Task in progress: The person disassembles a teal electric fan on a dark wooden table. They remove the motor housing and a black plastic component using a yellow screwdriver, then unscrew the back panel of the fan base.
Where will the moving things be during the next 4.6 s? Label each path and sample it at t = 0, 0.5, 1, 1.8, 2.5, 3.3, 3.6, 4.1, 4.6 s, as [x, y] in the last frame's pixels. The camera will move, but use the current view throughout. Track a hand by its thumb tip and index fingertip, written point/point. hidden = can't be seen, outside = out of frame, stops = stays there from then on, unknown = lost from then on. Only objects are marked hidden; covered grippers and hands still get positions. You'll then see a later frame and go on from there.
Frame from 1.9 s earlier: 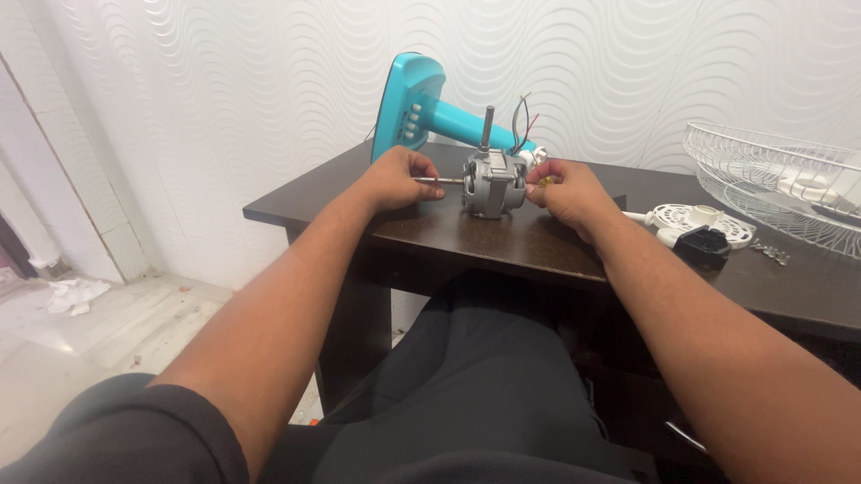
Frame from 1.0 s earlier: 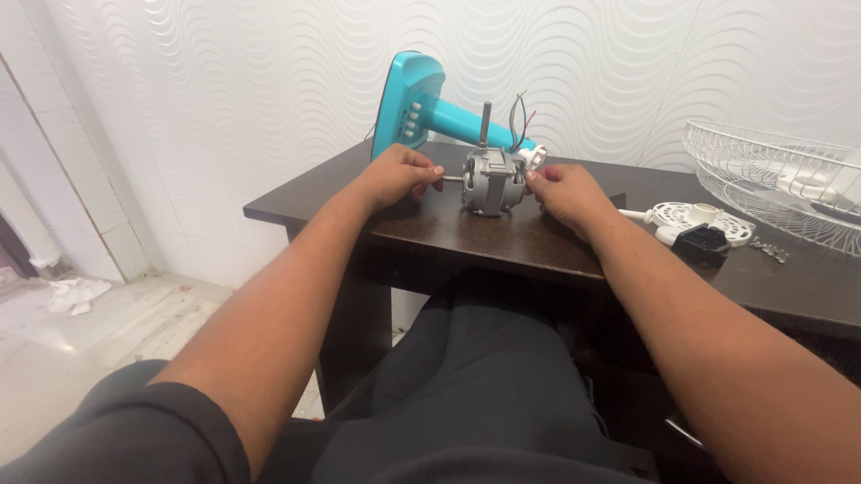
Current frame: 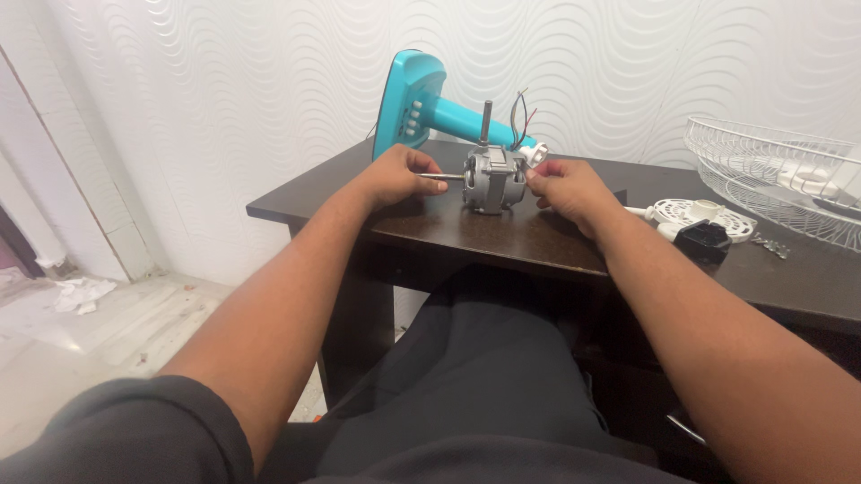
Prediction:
silver fan motor: [494, 180] [495, 179] [495, 174] [526, 168] [582, 152] [600, 146] [594, 146] [592, 155] [592, 155]
yellow screwdriver: hidden [549, 176] [556, 164] [569, 142] [622, 127] [638, 128] [620, 138] [570, 166] [523, 192]
teal fan base with black bottom panel: [412, 106] [412, 106] [412, 106] [412, 106] [412, 106] [412, 106] [412, 106] [418, 106] [396, 81]
left hand: [445, 188]/[439, 186] [454, 182]/[437, 194] [457, 179]/[456, 186] [517, 156]/[500, 153] [581, 141]/[568, 135] [607, 134]/[587, 133] [511, 88]/[510, 73] [413, 143]/[400, 123] [407, 139]/[377, 79]
right hand: [525, 176]/[529, 185] [527, 183]/[529, 181] [532, 158]/[534, 156] [544, 160]/[551, 132] [568, 158]/[593, 133] [572, 158]/[625, 124] [576, 158]/[615, 126] [519, 170]/[516, 179] [516, 152]/[503, 180]

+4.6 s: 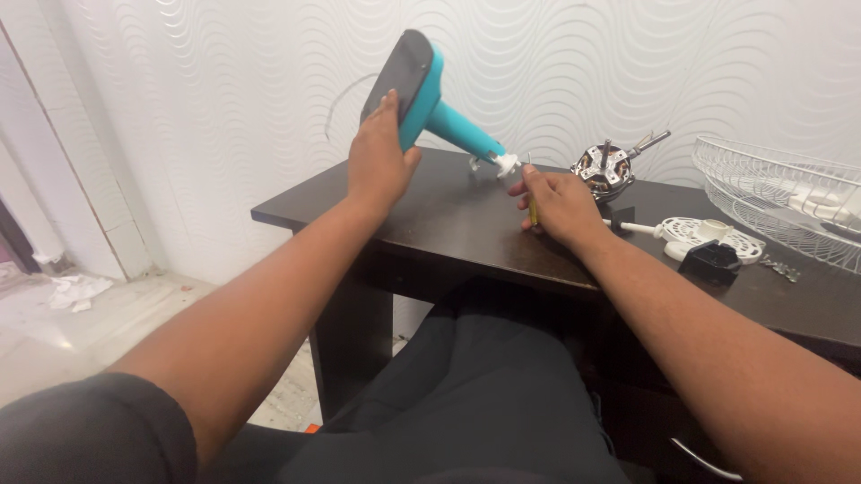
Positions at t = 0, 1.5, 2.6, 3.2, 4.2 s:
yellow screwdriver: [533, 208] [577, 158] [481, 207] stops
teal fan base with black bottom panel: [408, 91] [483, 130] [449, 119] [452, 118] [459, 119]
left hand: [416, 150]/[388, 89] [451, 130]/[440, 139] [449, 163]/[438, 149] [452, 165]/[438, 144] [456, 168]/[434, 143]
right hand: [528, 168]/[513, 195] [541, 182]/[557, 161] [489, 202]/[488, 213] [491, 202]/[494, 216] [491, 205]/[493, 219]

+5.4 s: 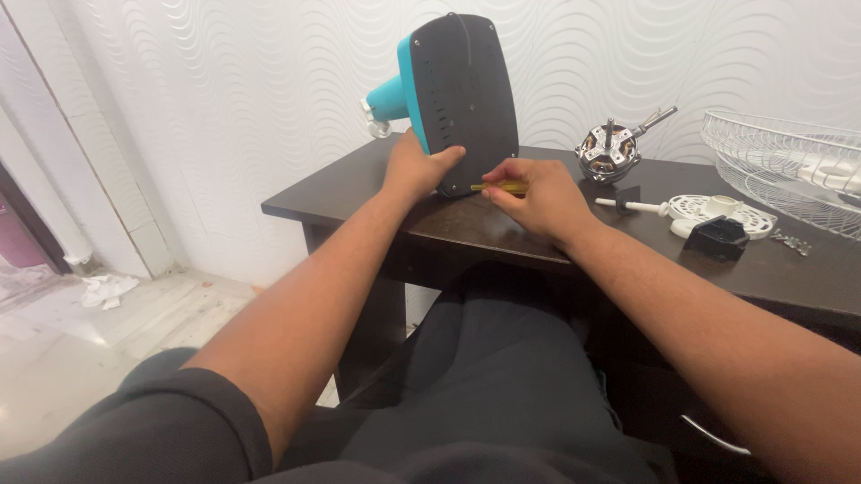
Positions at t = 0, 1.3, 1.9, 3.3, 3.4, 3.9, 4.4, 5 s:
yellow screwdriver: [495, 187] [500, 185] [500, 185] [500, 186] [501, 185] [491, 200] [482, 207] [485, 211]
teal fan base with black bottom panel: [460, 105] [459, 105] [459, 106] [460, 106] [461, 107] [470, 109] [475, 107] [482, 105]
small silver screw: [453, 187] [454, 187] [454, 186] [457, 188] [457, 187] [468, 191] [475, 192] [488, 190]
left hand: [461, 150]/[442, 132] [458, 150]/[448, 137] [457, 150]/[448, 137] [461, 151]/[450, 135] [460, 151]/[451, 137] [465, 156]/[451, 135] [470, 158]/[456, 140] [482, 165]/[456, 136]
right hand: [484, 190]/[487, 179] [489, 186]/[501, 186] [486, 184]/[491, 174] [494, 181]/[500, 188] [494, 179]/[498, 178] [490, 202]/[489, 194] [489, 214]/[488, 200] [495, 187]/[501, 186]

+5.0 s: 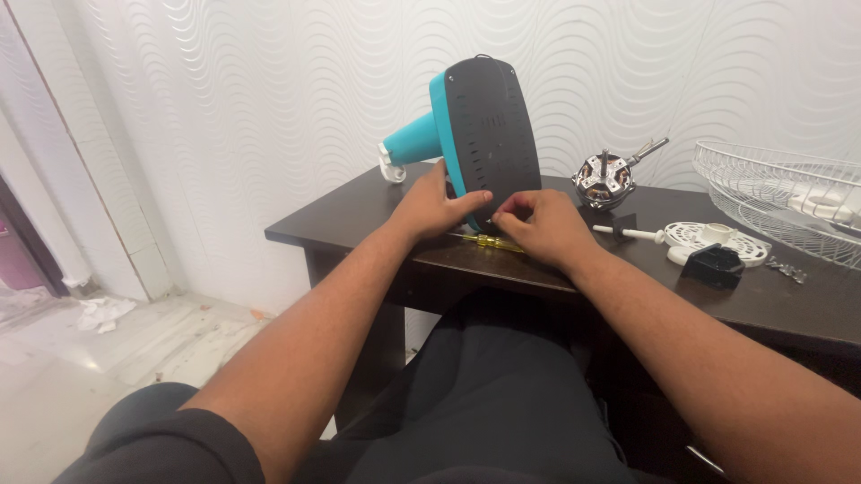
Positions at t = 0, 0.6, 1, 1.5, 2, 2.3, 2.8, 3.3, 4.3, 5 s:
right hand: [498, 219]/[503, 218] [494, 228]/[502, 223] [493, 221]/[505, 222] [490, 223]/[506, 224] [493, 228]/[502, 224] [495, 228]/[503, 222] [500, 224]/[506, 219] [499, 222]/[504, 215] [521, 188]/[525, 178] [839, 289]/[848, 291]

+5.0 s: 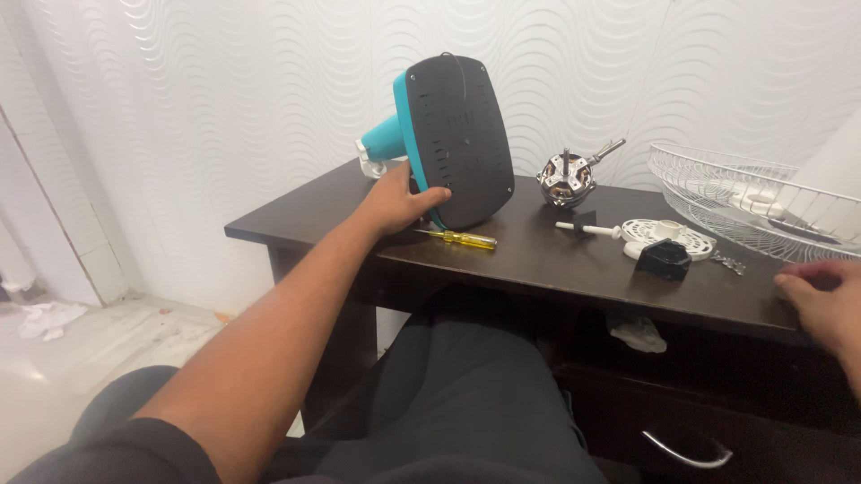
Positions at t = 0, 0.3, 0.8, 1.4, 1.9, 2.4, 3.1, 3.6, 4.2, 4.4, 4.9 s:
yellow screwdriver: [459, 238] [459, 238] [459, 238] [459, 238] [459, 238] [459, 238] [436, 237] [476, 195] [487, 207] stops
teal fan base with black bottom panel: [455, 140] [453, 139] [454, 139] [454, 141] [452, 140] [453, 140] [430, 135] [420, 133] stops
left hand: [445, 195]/[430, 177] [445, 194]/[432, 176] [445, 193]/[431, 175] [444, 194]/[427, 177] [444, 194]/[427, 177] [443, 194]/[427, 176] [401, 163]/[371, 139] [388, 143]/[364, 135] [381, 157]/[348, 127] stops
right hand: [775, 276]/[783, 277] [760, 267]/[767, 264] [774, 278]/[774, 278] [775, 283]/[763, 277] [774, 280]/[764, 273] [775, 271]/[793, 264] [444, 237]/[453, 224] [473, 200]/[488, 198] [481, 207]/[488, 203] [480, 209]/[486, 207] [480, 209]/[485, 210]

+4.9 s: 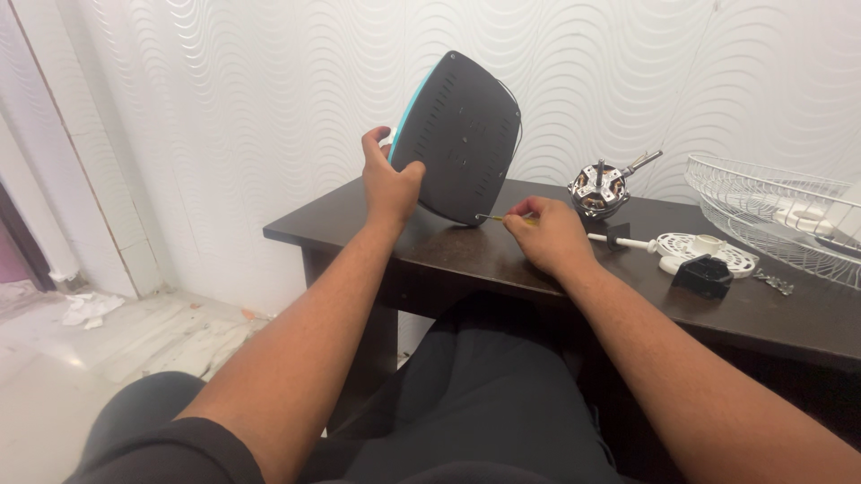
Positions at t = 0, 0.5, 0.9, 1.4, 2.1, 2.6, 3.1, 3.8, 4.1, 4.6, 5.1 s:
yellow screwdriver: [515, 219] [504, 223] [499, 223] [491, 223] [487, 227] [489, 227] [487, 223] [486, 229] [476, 229] [488, 226] [497, 225]
teal fan base with black bottom panel: [456, 138] [466, 142] [477, 158] stops
left hand: [415, 167]/[386, 130] [435, 159]/[403, 141] [440, 158]/[416, 146] [454, 187]/[436, 186] [455, 189]/[441, 181] stops
right hand: [510, 219]/[515, 221] [507, 217]/[522, 227] [502, 215]/[518, 228] [495, 225]/[503, 226] [490, 225]/[499, 237] [485, 227]/[493, 223] [485, 219]/[489, 230] [489, 223]/[492, 229] [481, 233]/[478, 222] [490, 216]/[499, 222] [486, 226]/[494, 222]

